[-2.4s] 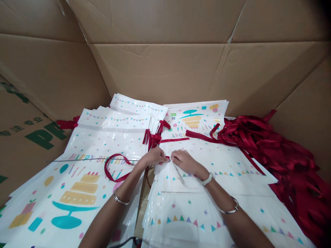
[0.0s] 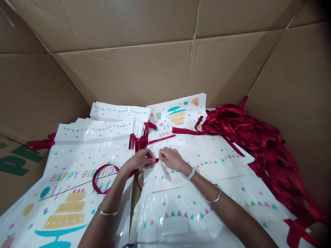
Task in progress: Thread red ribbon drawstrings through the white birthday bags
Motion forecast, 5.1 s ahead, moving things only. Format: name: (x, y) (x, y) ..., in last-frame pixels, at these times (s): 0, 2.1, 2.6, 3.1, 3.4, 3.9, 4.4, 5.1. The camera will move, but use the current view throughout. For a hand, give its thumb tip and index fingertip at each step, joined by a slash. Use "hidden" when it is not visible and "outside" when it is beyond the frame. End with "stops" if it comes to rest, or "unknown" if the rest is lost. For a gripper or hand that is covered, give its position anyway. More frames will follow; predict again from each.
red ribbon drawstring: (95, 183) hidden hidden hidden (99, 172) (97, 175) (105, 176) (118, 177)

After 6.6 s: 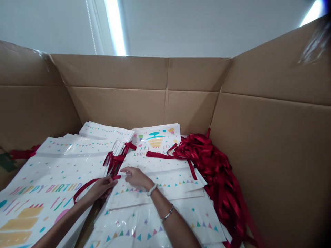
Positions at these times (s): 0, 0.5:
left hand: (120, 179)/(111, 187) (118, 189)/(120, 182)

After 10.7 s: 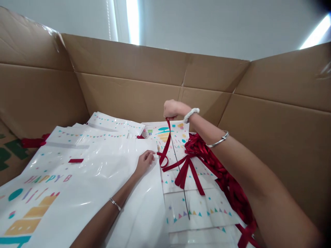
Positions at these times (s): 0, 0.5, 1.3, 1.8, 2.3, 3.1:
red ribbon drawstring: (164, 152) (154, 171) (152, 170) (152, 169) (154, 169) (162, 149)
thin metal threading rod: (180, 172) (186, 172) (194, 172) (196, 177) (193, 182) (176, 175)
left hand: (153, 153)/(155, 155) (149, 153)/(148, 152) (147, 151)/(147, 148) (149, 151)/(147, 150) (147, 149)/(148, 150) (145, 149)/(144, 149)

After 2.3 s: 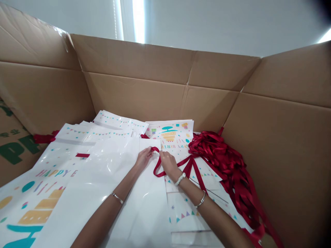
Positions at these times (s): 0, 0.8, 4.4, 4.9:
white birthday bag: (115, 193) (114, 189) (119, 164) (116, 163)
red ribbon drawstring: (157, 168) (165, 148) (170, 161) (171, 163)
thin metal threading rod: (197, 183) (179, 175) (206, 174) (205, 174)
left hand: (151, 147)/(152, 149) (149, 147)/(148, 147) (167, 161)/(162, 159) (161, 160)/(161, 162)
right hand: (164, 157)/(159, 155) (171, 142)/(173, 146) (171, 155)/(170, 156) (171, 155)/(170, 157)

